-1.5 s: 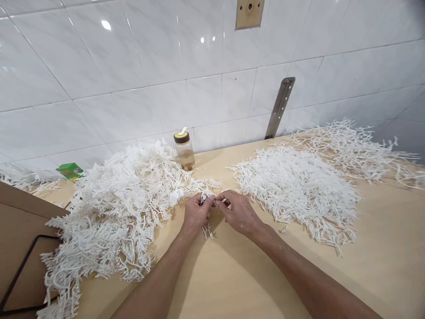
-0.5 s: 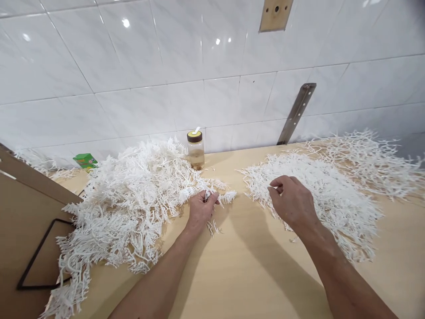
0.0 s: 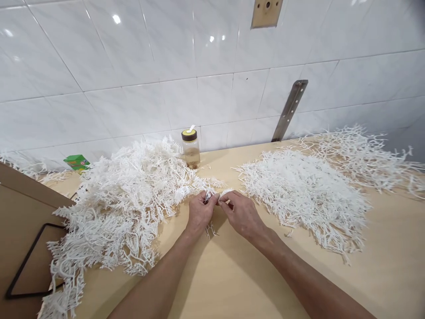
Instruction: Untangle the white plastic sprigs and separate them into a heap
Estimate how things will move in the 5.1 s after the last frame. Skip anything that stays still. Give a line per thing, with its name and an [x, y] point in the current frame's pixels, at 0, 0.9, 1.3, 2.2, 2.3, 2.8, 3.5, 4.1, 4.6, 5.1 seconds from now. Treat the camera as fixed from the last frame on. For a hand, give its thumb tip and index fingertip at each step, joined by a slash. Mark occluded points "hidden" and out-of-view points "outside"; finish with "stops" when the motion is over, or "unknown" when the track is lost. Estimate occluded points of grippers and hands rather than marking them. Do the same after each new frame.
left hand: [218, 194]/[213, 205] [217, 192]/[212, 203] [213, 189]/[212, 199] [222, 196]/[214, 196] [225, 197]/[215, 198] [223, 194]/[218, 205] [231, 202]/[222, 210] [228, 199]/[223, 202] [229, 203]/[225, 204] [230, 201]/[220, 209]
right hand: [223, 202]/[221, 205] [222, 201]/[221, 201] [236, 192]/[233, 194] [235, 193]/[232, 193] [229, 196]/[227, 197] [230, 196]/[230, 203] [228, 194]/[226, 194] [226, 194]/[229, 198] [227, 196]/[230, 204] [231, 196]/[232, 205]

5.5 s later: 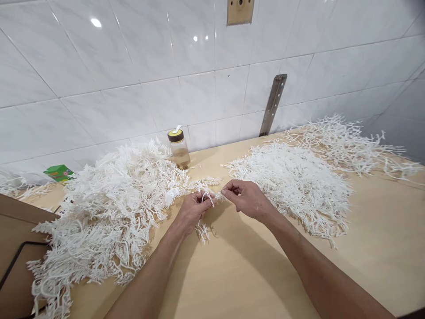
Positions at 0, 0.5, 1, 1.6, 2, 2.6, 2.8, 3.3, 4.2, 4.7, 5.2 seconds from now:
small white plastic twig: hidden hidden hidden hidden [215, 198] [259, 172] hidden hidden hidden hidden hidden
left hand: [219, 200]/[214, 201] [216, 199]/[214, 201] [223, 203]/[217, 207] [219, 202]/[216, 207] [216, 203]/[205, 211] [211, 195]/[207, 199] [212, 195]/[208, 200] [215, 195]/[210, 200] [218, 198]/[214, 206] [219, 202]/[214, 208] [219, 199]/[209, 207]
right hand: [224, 192]/[225, 198] [224, 196]/[223, 200] [225, 198]/[226, 202] [226, 196]/[225, 200] [225, 194]/[223, 200] [256, 174]/[254, 173] [242, 178]/[238, 177] [219, 195]/[217, 198] [224, 198]/[222, 198] [225, 199]/[224, 202] [222, 192]/[220, 196]

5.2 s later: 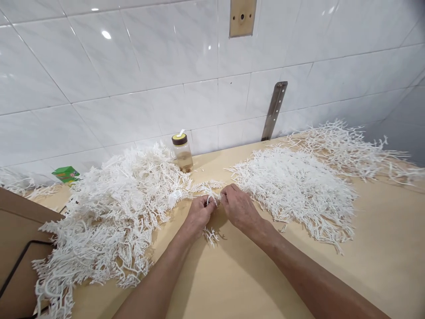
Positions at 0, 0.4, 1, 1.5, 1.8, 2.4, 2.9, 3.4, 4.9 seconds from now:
left hand: [222, 201]/[212, 209] [221, 199]/[211, 208] [220, 199]/[209, 206] [213, 193]/[208, 203] [214, 193]/[210, 203] [219, 196]/[215, 203] [217, 194]/[210, 206] [221, 198]/[216, 200] [219, 202]/[210, 209]
right hand: [225, 195]/[223, 199] [224, 197]/[222, 201] [222, 193]/[220, 197] [250, 177]/[250, 177] [233, 186]/[228, 184] [222, 195]/[219, 194] [220, 198]/[222, 198] [220, 195]/[223, 198] [220, 198]/[218, 201]

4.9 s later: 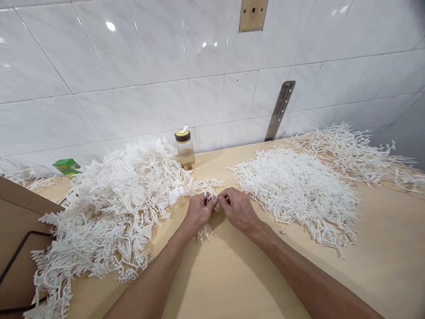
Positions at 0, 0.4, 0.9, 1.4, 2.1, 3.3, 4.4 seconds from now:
white plastic branching sprig: [211, 200] [209, 199] [207, 196] [211, 200] [210, 202] [211, 199] [203, 196]
left hand: [220, 200]/[211, 207] [218, 196]/[212, 204] [217, 194]/[207, 203] [218, 195]/[209, 205] [215, 200]/[210, 207] [216, 194]/[213, 199] [208, 190]/[207, 196]
right hand: [222, 196]/[220, 199] [220, 195]/[219, 199] [257, 180]/[252, 174] [222, 198]/[220, 201] [225, 197]/[224, 203] [219, 199]/[221, 202] [241, 187]/[241, 189]

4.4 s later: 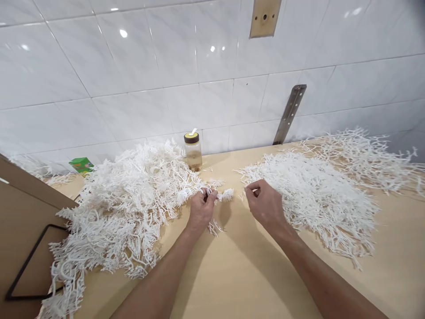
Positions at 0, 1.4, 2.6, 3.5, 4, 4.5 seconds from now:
white plastic branching sprig: [211, 198] [214, 199] [213, 201] [219, 200] [225, 199] [243, 192]
left hand: [216, 192]/[215, 198] [220, 194]/[216, 202] [205, 185]/[198, 206] [215, 197]/[219, 206] [217, 193]/[222, 210] [221, 212]/[214, 221]
right hand: [250, 191]/[249, 192] [229, 201]/[229, 205] unknown

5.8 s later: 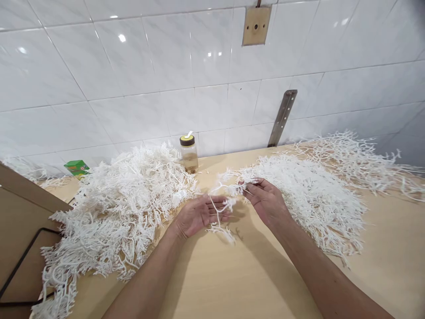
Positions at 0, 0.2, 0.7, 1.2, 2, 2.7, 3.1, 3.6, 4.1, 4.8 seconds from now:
white plastic branching sprig: [224, 197] [224, 200] [222, 212] [220, 215] [224, 217] [229, 215] [223, 214] [219, 218] [219, 224] [215, 224]
left hand: [208, 193]/[224, 201] [195, 183]/[222, 197] [223, 208]/[223, 202] [229, 202]/[224, 205] [231, 204]/[228, 210] [234, 193]/[230, 194] [223, 188]/[220, 194] [225, 193]/[221, 199] [223, 195]/[224, 201] [220, 198]/[221, 203]
right hand: [247, 185]/[253, 184] [242, 191]/[244, 187] [246, 211]/[243, 212] [238, 225]/[233, 230] [232, 198]/[232, 201] [230, 195]/[234, 201] [222, 199]/[225, 204] [224, 189]/[225, 189] [228, 195]/[226, 194] [227, 191]/[226, 197]

